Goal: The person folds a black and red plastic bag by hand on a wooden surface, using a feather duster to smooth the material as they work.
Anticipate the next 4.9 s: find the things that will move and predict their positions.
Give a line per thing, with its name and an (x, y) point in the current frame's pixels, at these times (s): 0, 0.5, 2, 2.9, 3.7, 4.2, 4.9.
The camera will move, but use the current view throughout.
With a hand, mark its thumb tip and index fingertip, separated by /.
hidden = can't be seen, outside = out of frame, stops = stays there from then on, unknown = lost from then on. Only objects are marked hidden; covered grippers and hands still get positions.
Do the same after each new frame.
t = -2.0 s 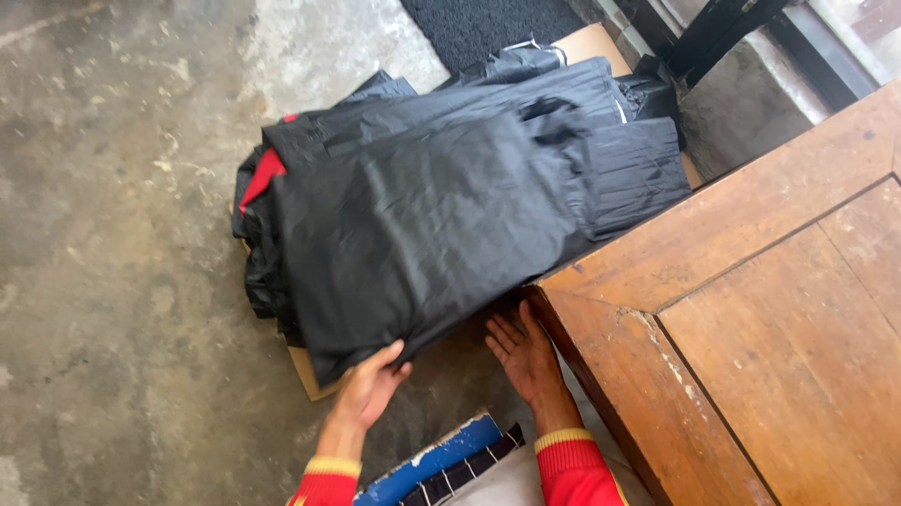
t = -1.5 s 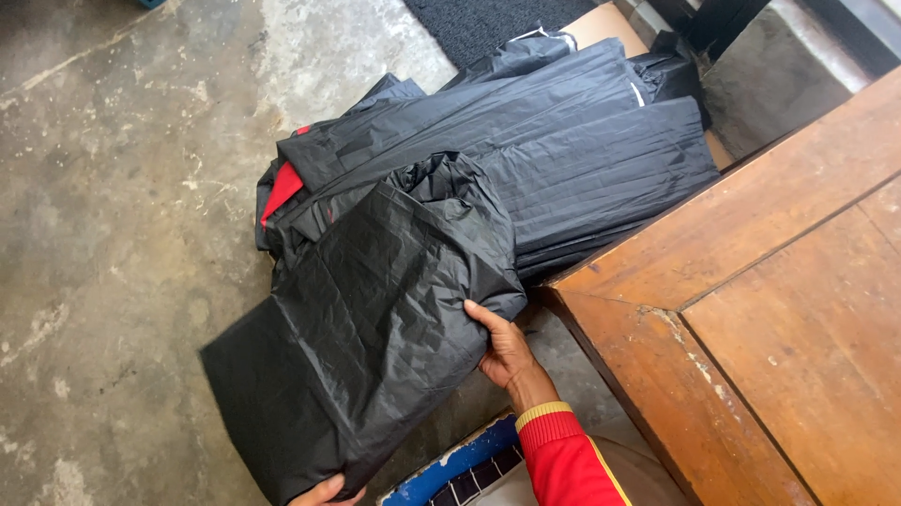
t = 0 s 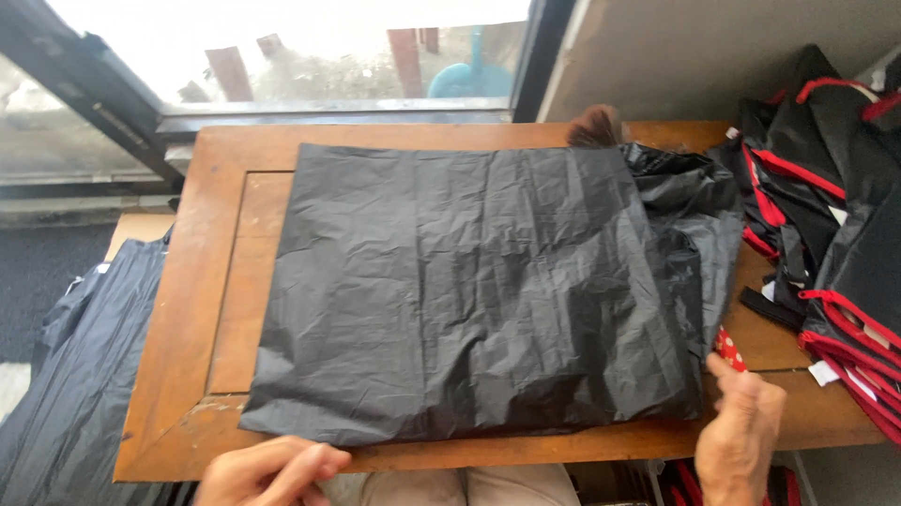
black and red plastic bag: (486, 292) (482, 273) stops
feather duster with red handle: (597, 129) (597, 129) (469, 264) (557, 213) (423, 154) (401, 177) (485, 253)
left hand: (324, 450)/(344, 465) (449, 332)/(434, 267) (443, 237)/(435, 203) (337, 198)/(332, 181) (318, 198)/(320, 176) (335, 197)/(318, 172) (438, 219)/(417, 180)
right hand: (754, 382)/(717, 359) (717, 356)/(746, 301) (548, 377)/(541, 340) (587, 342)/(589, 301) (452, 228)/(446, 196) (429, 274)/(421, 231) (555, 378)/(550, 331)

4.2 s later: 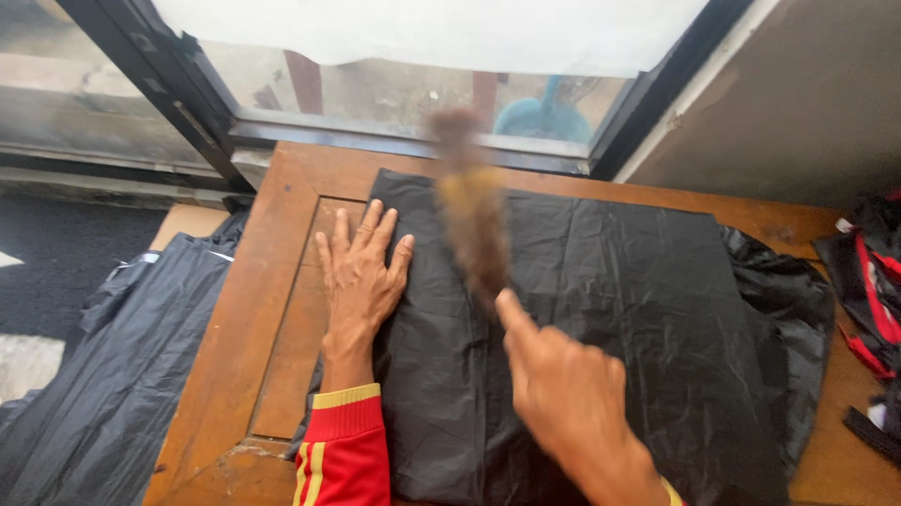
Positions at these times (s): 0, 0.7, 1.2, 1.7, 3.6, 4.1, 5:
feather duster with red handle: (474, 222) (585, 329) (748, 348) (818, 404) hidden (445, 242) (675, 299)
left hand: (410, 241)/(393, 210) (525, 286)/(505, 238) (541, 305)/(530, 254) (535, 299)/(527, 254) (418, 274)/(420, 232) (423, 271)/(411, 230) (446, 259)/(416, 225)
right hand: (509, 347)/(504, 296) (644, 495)/(640, 435) outside/(741, 476) outside unknown

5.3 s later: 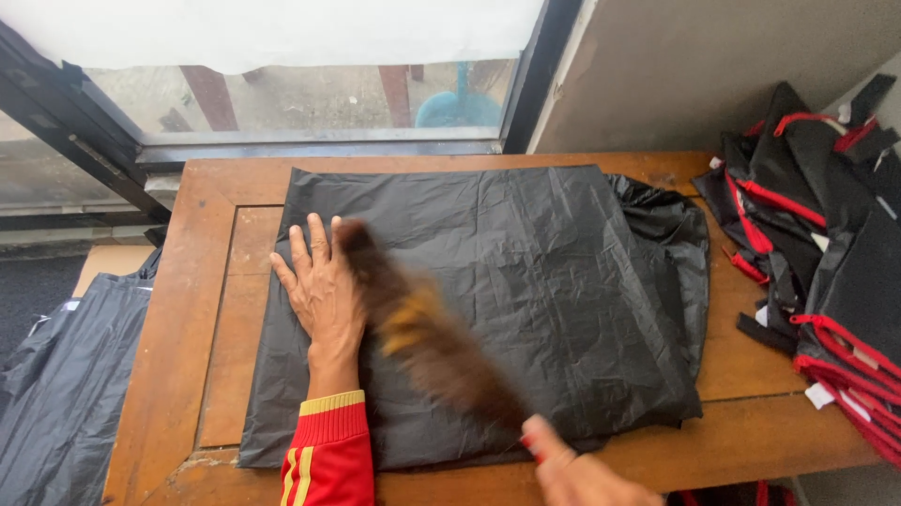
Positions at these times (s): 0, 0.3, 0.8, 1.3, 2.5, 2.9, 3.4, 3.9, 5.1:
feather duster with red handle: (429, 342) (604, 269) (620, 284) (530, 282) (358, 307) (348, 228) (341, 304) hidden (436, 290)
left hand: (366, 247)/(335, 219) (367, 245)/(336, 218) (369, 246)/(338, 219) (367, 248)/(337, 220) (272, 243)/(260, 218) (259, 245)/(250, 219) (265, 240)/(251, 216) (426, 300)/(394, 243) (381, 270)/(350, 231)
right hand: (560, 470)/(546, 420) (644, 407)/(658, 363) (685, 424)/(702, 378) (618, 422)/(616, 374) (451, 399)/(441, 354) (417, 353)/(406, 310) (431, 397)/(420, 351) unknown

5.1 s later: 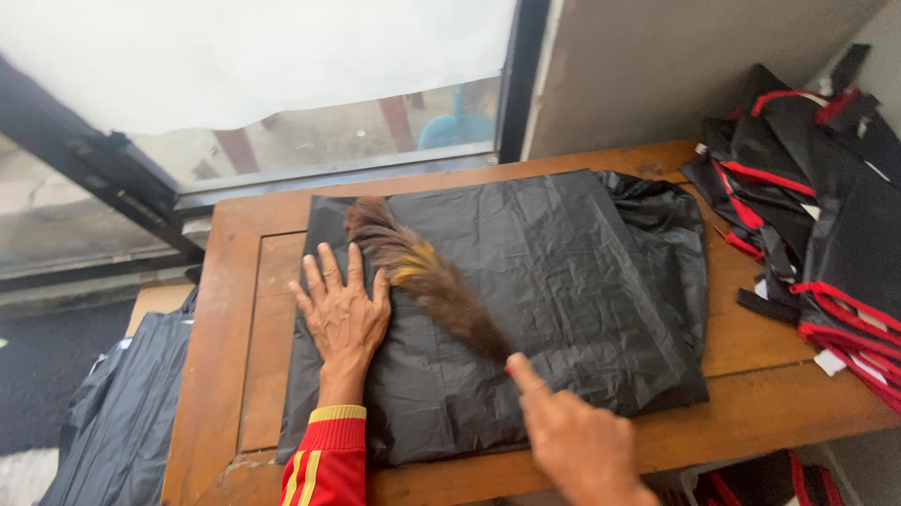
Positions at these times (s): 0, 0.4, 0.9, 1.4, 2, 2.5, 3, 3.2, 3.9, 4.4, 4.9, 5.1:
black and red plastic bag: (500, 309) (500, 309) (500, 309) (500, 309) (486, 311) (482, 311) (506, 290) (428, 291) (433, 335) (458, 328) stops
feather duster with red handle: (434, 285) (491, 268) (670, 241) (622, 277) (719, 200) (645, 188) (716, 206) (710, 208) (540, 239) (536, 232) (546, 235) (571, 224)
left hand: (384, 273)/(353, 242) (386, 273)/(354, 242) (388, 273)/(355, 245) (598, 418)/(584, 367) (647, 375)/(644, 339) (609, 379)/(617, 325) (460, 307)/(454, 378) (211, 363)/(191, 377) (67, 490)/(86, 471) (88, 484)/(97, 475) (482, 390)/(473, 332) (525, 312)/(510, 267)
right hand: (531, 399)/(523, 352) (571, 410)/(568, 365) (723, 374)/(729, 329) (691, 420)/(703, 381) (753, 354)/(732, 341) (668, 344)/(652, 336) (710, 339)/(710, 337) (703, 343)/(712, 341) (585, 360)/(602, 345) (576, 351)/(595, 340) (584, 360)/(600, 346) (622, 370)/(640, 346)

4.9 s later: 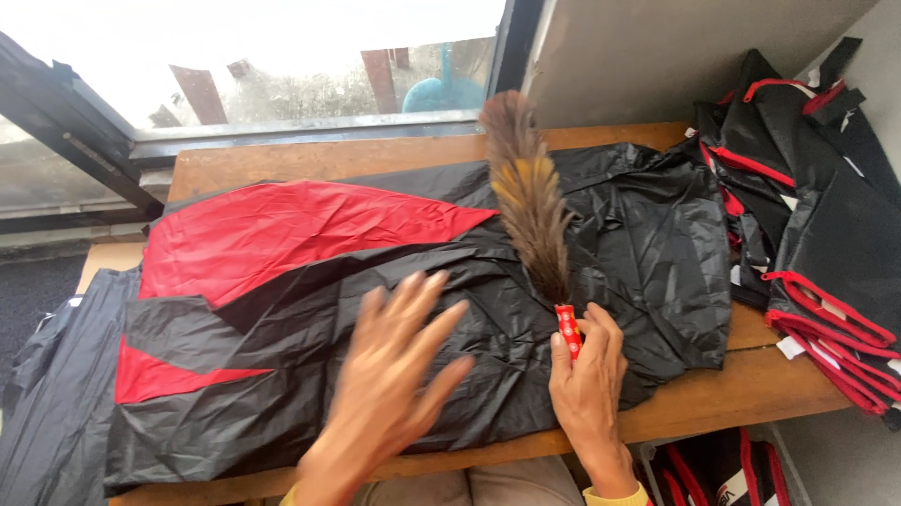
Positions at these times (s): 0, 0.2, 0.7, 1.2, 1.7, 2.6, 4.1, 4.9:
feather duster with red handle: (532, 214) (558, 203) (630, 215) (683, 236) (688, 255) (519, 245) (552, 208) (687, 149)
left hand: (459, 366)/(453, 307) (506, 290)/(494, 244) (500, 264)/(487, 223) (496, 265)/(485, 222) (499, 261)/(491, 221) (493, 263)/(453, 191) (351, 269)/(341, 235) (358, 270)/(353, 237)
right hand: (561, 340)/(577, 327) (598, 351)/(616, 329) (681, 328)/(686, 296) (706, 360)/(709, 332) (735, 412)/(738, 379) (612, 352)/(605, 311) (605, 349)/(637, 339) (712, 298)/(739, 319)

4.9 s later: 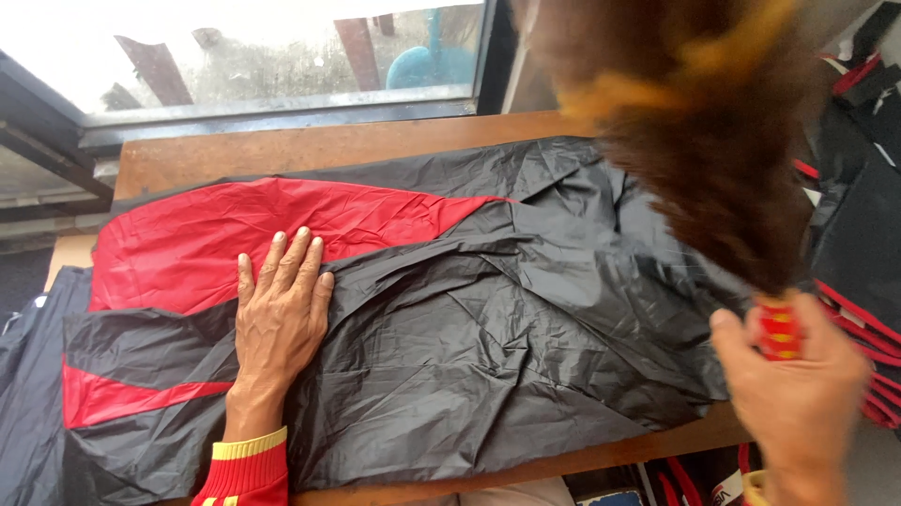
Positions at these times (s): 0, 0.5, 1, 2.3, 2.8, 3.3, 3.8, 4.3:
black and red plastic bag: (415, 316) (425, 302) (434, 289) stops
feather duster with red handle: (704, 141) hidden hidden (420, 283) (422, 258) (374, 305) (520, 232) (447, 270)
left hand: (327, 279)/(320, 241) (472, 237)/(459, 210) (541, 231)/(514, 196) (423, 281)/(407, 237) (382, 268)/(347, 228) (361, 295)/(325, 240) (354, 276)/(336, 238) (349, 280)/(335, 242)

